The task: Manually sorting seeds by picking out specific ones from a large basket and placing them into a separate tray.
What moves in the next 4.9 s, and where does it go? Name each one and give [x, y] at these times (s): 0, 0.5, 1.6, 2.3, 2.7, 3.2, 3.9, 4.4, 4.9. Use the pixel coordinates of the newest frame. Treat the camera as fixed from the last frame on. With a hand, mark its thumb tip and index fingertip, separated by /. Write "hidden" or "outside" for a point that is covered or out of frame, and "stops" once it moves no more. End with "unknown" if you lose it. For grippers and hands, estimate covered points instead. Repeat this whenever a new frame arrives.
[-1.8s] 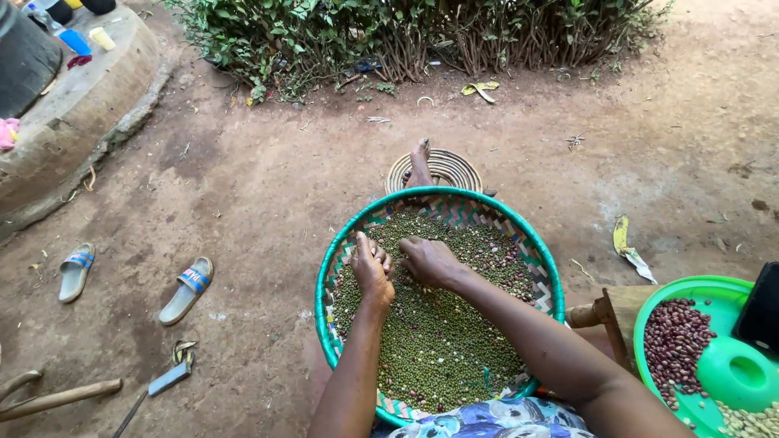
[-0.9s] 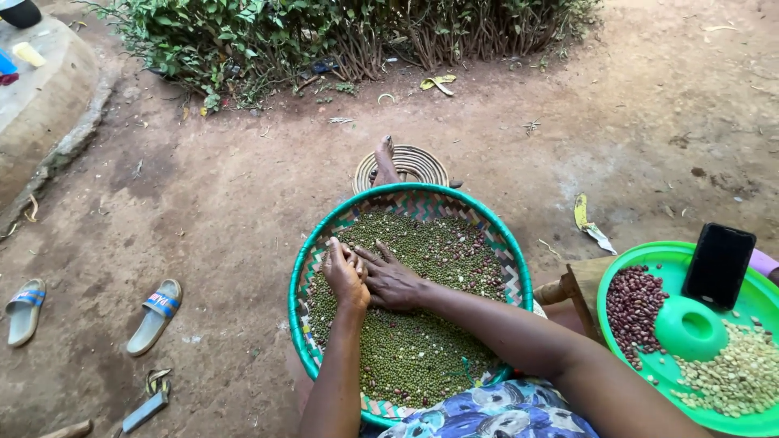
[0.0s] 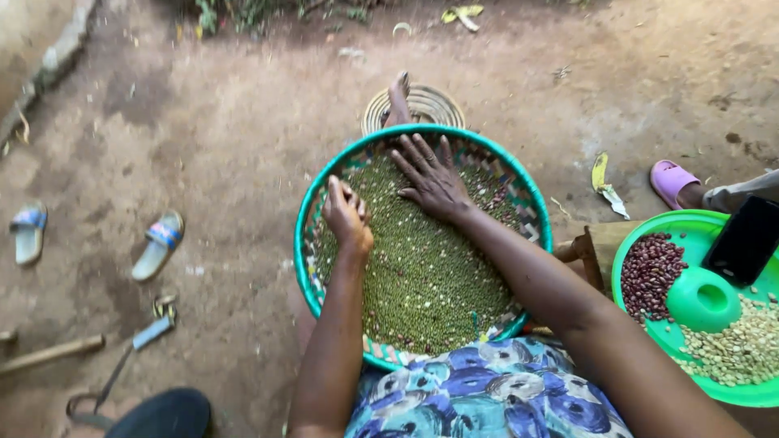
left hand: [331, 178]/[348, 192] [316, 183]/[339, 195] [324, 180]/[345, 193] [319, 185]/[340, 197] [332, 182]/[350, 197] [380, 185]/[391, 194] [396, 212]/[400, 224] [408, 252]/[404, 252] [403, 217]/[392, 225]
right hand: [397, 193]/[390, 153] [426, 314]/[384, 293] [417, 255]/[411, 245] [411, 256]/[412, 251] [424, 216]/[420, 209] [430, 245]/[422, 234] [428, 231]/[424, 228] [432, 252]/[427, 248] [431, 232]/[428, 227]

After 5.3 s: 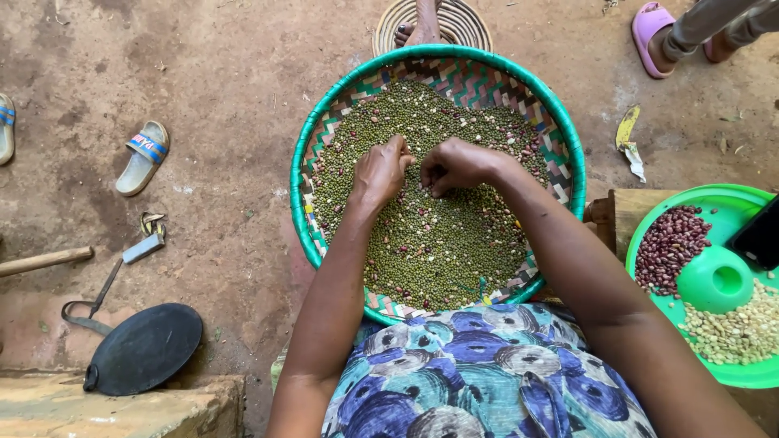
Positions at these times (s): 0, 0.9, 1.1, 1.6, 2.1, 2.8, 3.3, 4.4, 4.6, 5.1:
left hand: [411, 161]/[404, 161] [408, 132]/[407, 140] [405, 126]/[409, 135] [399, 124]/[406, 133] [411, 192]/[422, 188] [415, 201]/[422, 198] [392, 193]/[408, 196] [426, 193]/[439, 174] [448, 199]/[456, 169] [438, 222]/[463, 180]
right hand: [437, 199]/[431, 190] [433, 152]/[435, 149] [433, 154]/[435, 151] [431, 116]/[426, 113] [485, 214]/[505, 151] [476, 242]/[508, 177] [397, 263]/[406, 253] [420, 170]/[397, 179] [428, 168]/[404, 177] [421, 175]/[397, 181]

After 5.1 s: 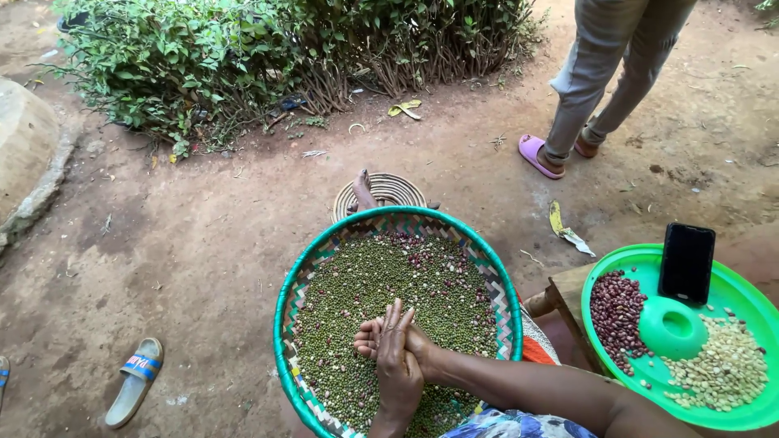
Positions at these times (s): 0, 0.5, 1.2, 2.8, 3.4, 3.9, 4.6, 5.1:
left hand: [402, 350]/[409, 309] [404, 355]/[407, 308] [405, 357]/[410, 309] outside [627, 348]/[630, 346] [350, 305]/[357, 299] [432, 409]/[371, 339] [372, 392]/[369, 341]
right hand: [379, 314]/[361, 325] [378, 315]/[362, 327] [379, 317]/[362, 327] [350, 333]/[350, 353] [362, 291]/[354, 301] [374, 270]/[360, 272] [434, 346]/[425, 295] [411, 416]/[375, 380]

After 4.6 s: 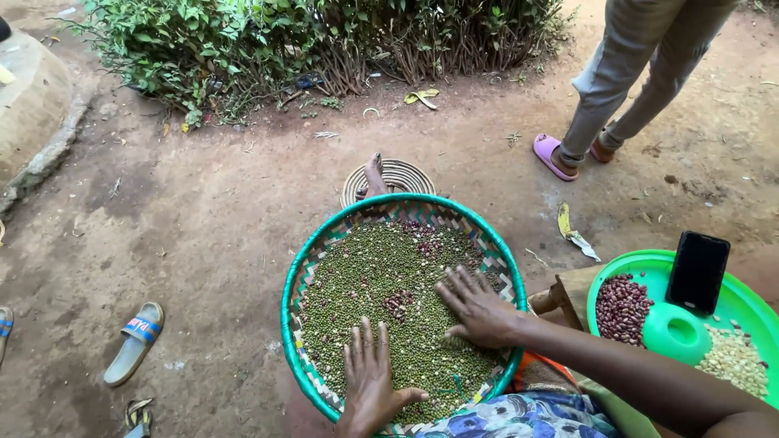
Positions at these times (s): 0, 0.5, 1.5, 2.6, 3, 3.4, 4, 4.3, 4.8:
left hand: [432, 396]/[377, 323] [372, 375]/[373, 324] [416, 373]/[391, 332] [425, 334]/[421, 324] [425, 259]/[426, 258] [415, 258]/[413, 257] [413, 268]/[413, 266] [407, 257]/[408, 253] [403, 252]/[403, 246]
right hand: [440, 336]/[434, 284] [413, 401]/[378, 363] [624, 323]/[625, 327] [437, 257]/[429, 246] [434, 257]/[432, 254] [433, 244]/[428, 245] [423, 269]/[424, 266] [423, 236]/[420, 231] [408, 241]/[408, 239]

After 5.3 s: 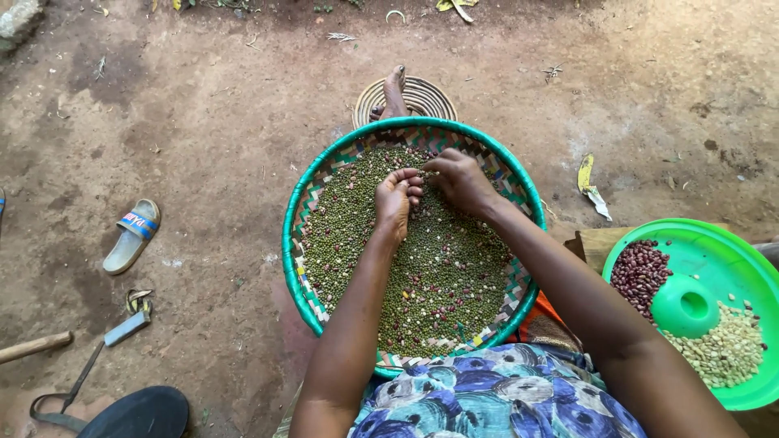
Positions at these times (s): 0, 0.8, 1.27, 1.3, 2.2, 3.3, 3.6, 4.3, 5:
left hand: [406, 181]/[416, 171] [393, 173]/[389, 166] [420, 192]/[416, 185] [420, 191]/[416, 185] [405, 175]/[412, 174] [409, 182]/[396, 175] [409, 184]/[396, 174] [409, 173]/[418, 177] [411, 198]/[410, 194]
right hand: [432, 175]/[423, 167] [417, 159]/[422, 160] [442, 163]/[440, 160] [440, 165]/[437, 162] [427, 166]/[428, 165] [417, 178]/[427, 165] [415, 180]/[423, 155] [424, 166]/[421, 152] [421, 183]/[424, 178]

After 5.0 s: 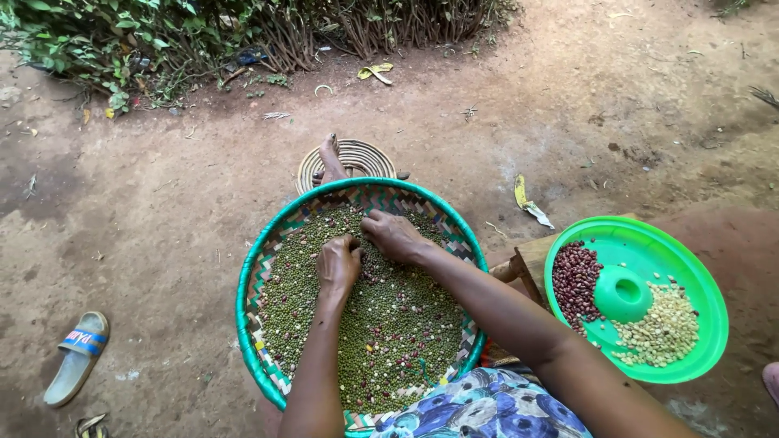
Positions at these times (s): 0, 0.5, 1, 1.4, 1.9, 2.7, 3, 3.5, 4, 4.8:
large woven basket with green rim: [362, 307] [362, 307] [361, 307] [383, 293] stops
left hand: [360, 251]/[358, 247] [354, 230]/[343, 226] [255, 297]/[234, 318] [266, 279]/[269, 295] [387, 243]/[375, 223] [401, 252]/[385, 241] [366, 242]/[364, 237] [361, 238]/[361, 234] [362, 242]/[358, 238] [371, 244]/[367, 241]
right hand: [364, 235]/[366, 231] [366, 222]/[367, 219] [403, 191]/[404, 183] [431, 190]/[440, 179] [406, 231]/[404, 218] [380, 213]/[383, 214] [372, 220]/[364, 222] [400, 210]/[388, 214] [389, 233]/[388, 225] [380, 204]/[383, 204]

